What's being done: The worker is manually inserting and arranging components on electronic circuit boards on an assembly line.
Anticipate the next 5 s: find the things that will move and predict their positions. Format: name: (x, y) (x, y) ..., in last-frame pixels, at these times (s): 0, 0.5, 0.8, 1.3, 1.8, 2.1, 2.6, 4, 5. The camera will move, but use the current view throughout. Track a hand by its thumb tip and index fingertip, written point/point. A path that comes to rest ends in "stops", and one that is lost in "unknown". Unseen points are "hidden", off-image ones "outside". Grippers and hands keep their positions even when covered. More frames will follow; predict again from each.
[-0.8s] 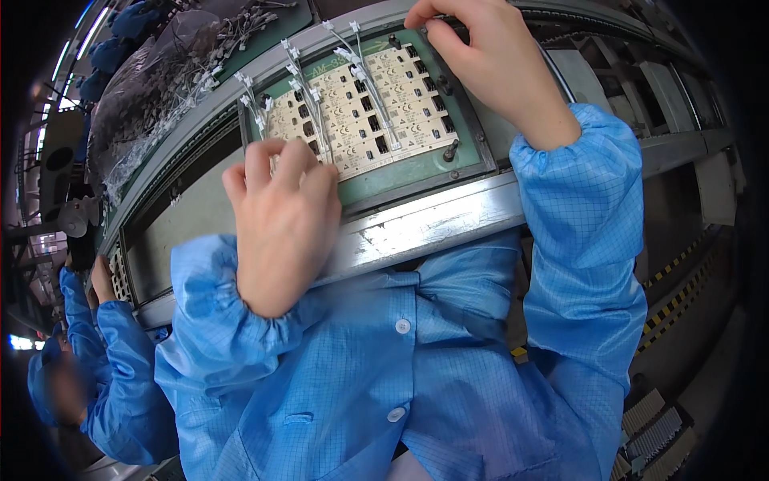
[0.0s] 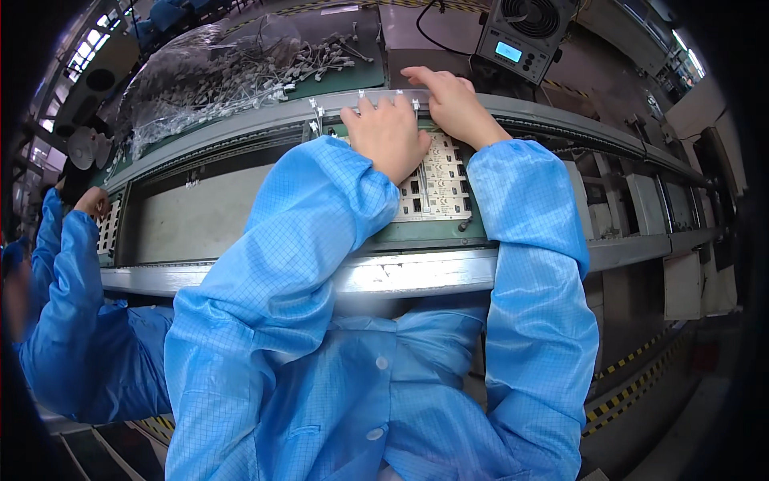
grey wire bundle with white connectors: (421, 162) (416, 125) (430, 118) (416, 153) (416, 153) (416, 153) (416, 153) (432, 151) (445, 158)
grey wire bundle with white connectors: (362, 96) (362, 96) (362, 96) (373, 129) (382, 159) (385, 159) (380, 144) (397, 187) (397, 187)
left hand: (413, 137)/(396, 113) (410, 136)/(404, 108) (417, 134)/(421, 119) (412, 110)/(409, 100) (379, 109)/(371, 102) (382, 110)/(378, 100) (370, 116)/(371, 103) (387, 124)/(392, 115) (401, 128)/(407, 120)
right hand: (428, 98)/(402, 85) (449, 102)/(439, 103) (458, 118)/(450, 116) (469, 116)/(453, 121) (479, 117)/(460, 116) (468, 103)/(454, 100) (399, 94)/(380, 90) (439, 119)/(442, 102) (453, 134)/(460, 130)

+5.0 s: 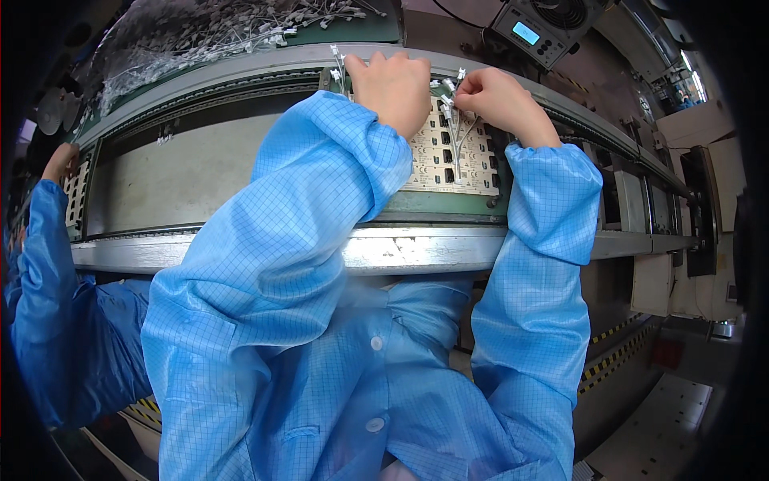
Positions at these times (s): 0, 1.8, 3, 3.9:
grey wire bundle with white connectors: (396, 149) (396, 149) (400, 113) (410, 107)
grey wire bundle with white connectors: (339, 75) (351, 121) (351, 120) (363, 112)
left hand: (407, 88)/(414, 81) (362, 60)/(359, 45) (361, 66)/(368, 64) (360, 65)/(370, 66)
right hand: (461, 102)/(468, 100) (475, 60)/(477, 56) (395, 79)/(402, 76) (423, 65)/(420, 61)

